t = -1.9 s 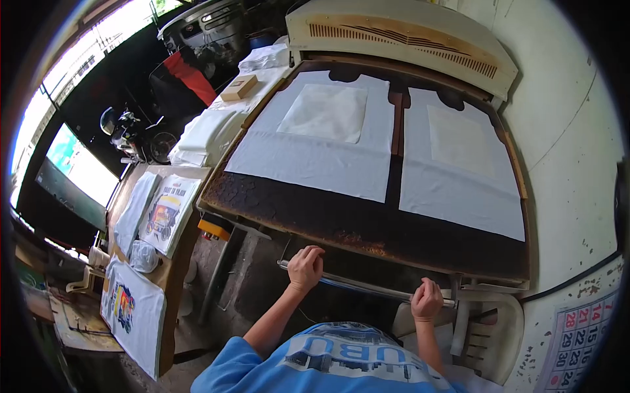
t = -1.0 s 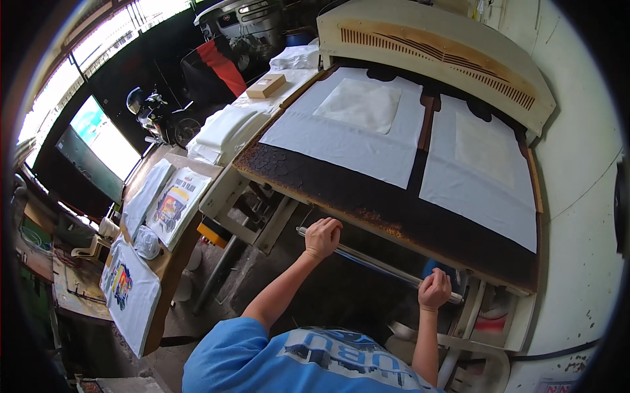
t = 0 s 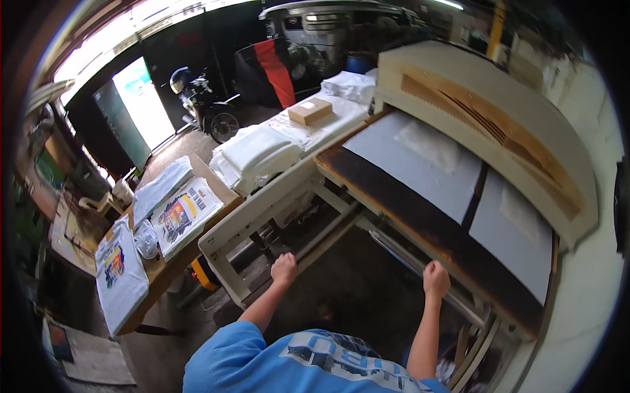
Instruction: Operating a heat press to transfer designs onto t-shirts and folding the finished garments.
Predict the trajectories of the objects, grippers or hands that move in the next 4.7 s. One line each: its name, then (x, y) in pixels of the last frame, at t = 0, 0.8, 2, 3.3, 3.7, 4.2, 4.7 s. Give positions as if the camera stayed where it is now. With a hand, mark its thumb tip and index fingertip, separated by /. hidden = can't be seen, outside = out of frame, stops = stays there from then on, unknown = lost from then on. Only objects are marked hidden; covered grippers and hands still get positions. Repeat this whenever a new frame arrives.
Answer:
sliding heat press tray with metal handle: (458, 196) (447, 158) (449, 148) (448, 146) hidden hidden hidden
left hand: (291, 256)/(289, 261) (290, 260)/(289, 267) (281, 266)/(281, 273) (287, 258)/(281, 271) (292, 262)/(282, 264) (267, 357)/(259, 358) outside
right hand: (433, 264)/(433, 267) (465, 214)/(466, 219) (475, 180)/(477, 180) (456, 171)/(466, 167) (335, 205)/(333, 189) (313, 238)/(317, 234) (308, 226)/(318, 226)

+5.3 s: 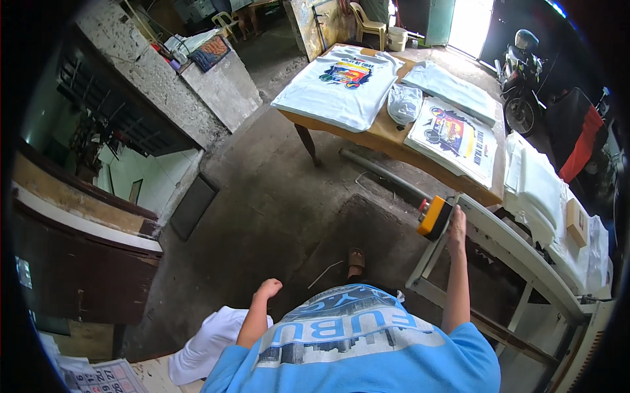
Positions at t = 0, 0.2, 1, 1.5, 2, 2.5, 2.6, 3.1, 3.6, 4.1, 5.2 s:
left hand: (280, 285)/(280, 285) (270, 253)/(271, 252) (288, 236)/(289, 236) (293, 229)/(292, 230) (349, 148)/(351, 137) (363, 132)/(362, 131) (361, 130)/(359, 133) (360, 132)/(355, 130) (358, 132)/(356, 132) (359, 126)/(367, 121) (362, 136)/(362, 135)
right hand: (458, 208)/(453, 211) (448, 203)/(455, 208) (448, 205)/(454, 210) (448, 207)/(456, 213) (454, 210)/(453, 219) (467, 227)/(461, 241) (467, 230)/(460, 244) (467, 236)/(462, 251) (467, 238)/(459, 254) (468, 242)/(465, 255) (467, 243)/(461, 257)

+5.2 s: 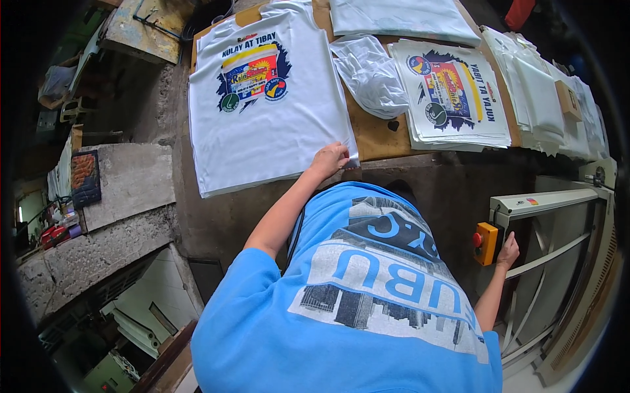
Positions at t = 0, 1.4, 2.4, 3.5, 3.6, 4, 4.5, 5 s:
left hand: (347, 161)/(345, 158) (349, 156)/(350, 148) (352, 156)/(353, 147) (342, 133)/(340, 112) (343, 135)/(340, 113) unknown

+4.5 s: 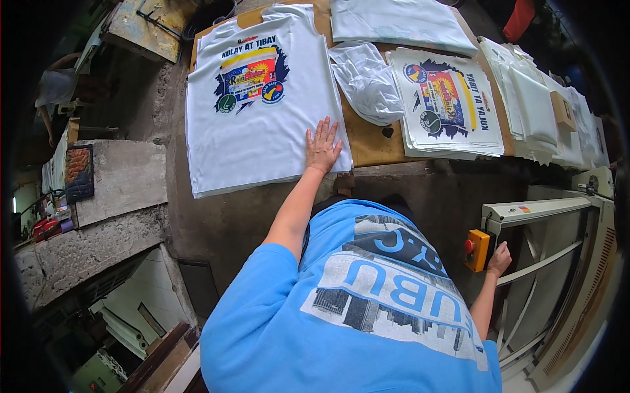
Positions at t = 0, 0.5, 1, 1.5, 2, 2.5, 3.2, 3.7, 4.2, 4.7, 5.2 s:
right hand: (505, 241)/(500, 245) (505, 241)/(498, 247) (505, 241)/(499, 247) (506, 241)/(500, 247) (505, 242)/(499, 248) (505, 243)/(500, 247) (503, 243)/(497, 249) (503, 244)/(495, 248) (476, 258)/(481, 257) (330, 309)/(329, 308) (287, 343)/(285, 341)

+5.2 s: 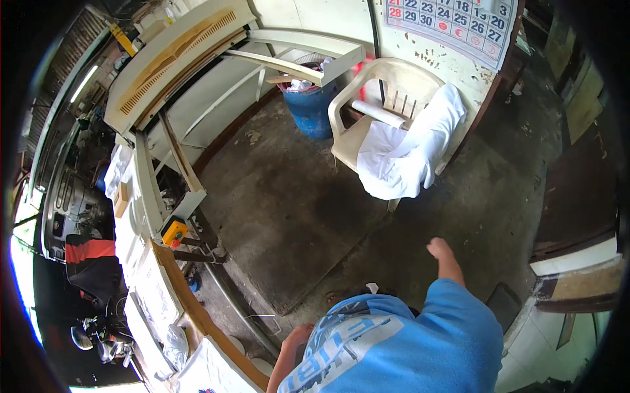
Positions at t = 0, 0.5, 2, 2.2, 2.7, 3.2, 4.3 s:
small white fabric piece: hidden hidden (410, 149) (409, 157) (409, 165) (434, 187) (465, 179)
white fabric piece: hidden hidden (414, 150) (412, 160) (413, 162) (416, 171) (435, 158)
left hand: (313, 329)/(313, 327) (372, 363)/(372, 360) (442, 158)/(433, 155) (429, 169)/(422, 170) (442, 146)/(432, 147) (451, 185)/(450, 182) (492, 141)/(489, 142)
right hand: (427, 246)/(430, 247) (402, 232)/(403, 231) (456, 141)/(450, 138) (460, 145)/(455, 143) (466, 157)/(455, 151) (482, 162)/(478, 160) (503, 138)/(494, 136)

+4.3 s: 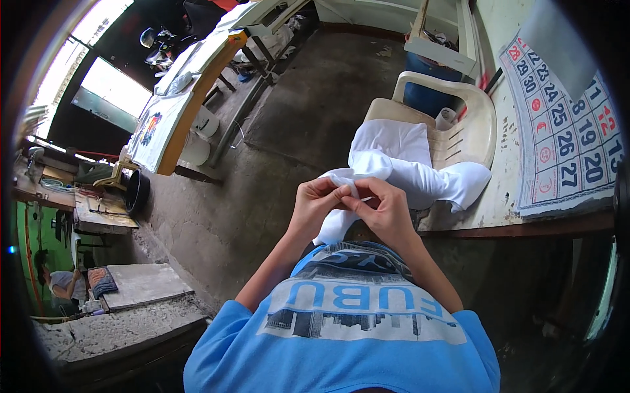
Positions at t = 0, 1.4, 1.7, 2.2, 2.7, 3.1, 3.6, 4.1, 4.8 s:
small white fabric piece: (340, 201) (239, 227) (223, 225) (247, 216) (335, 165) (388, 175) stops
white fabric piece: (369, 172) (384, 189) (373, 161) (421, 182) (429, 181) stops
left hand: (345, 187)/(349, 187) (170, 210)/(172, 205) (169, 216)/(172, 210) (184, 193)/(189, 187) (369, 140)/(376, 137) (371, 170)/(373, 167) (326, 250)/(330, 246) (298, 238)/(303, 239) (265, 228)/(266, 236)
right hand: (350, 201)/(353, 189) (388, 149)/(379, 150) (441, 122)/(431, 118) (484, 192)/(486, 190) (454, 254)/(456, 250) (416, 251)/(417, 248) (397, 239)/(398, 238) (335, 227)/(339, 226) (302, 220)/(315, 214)

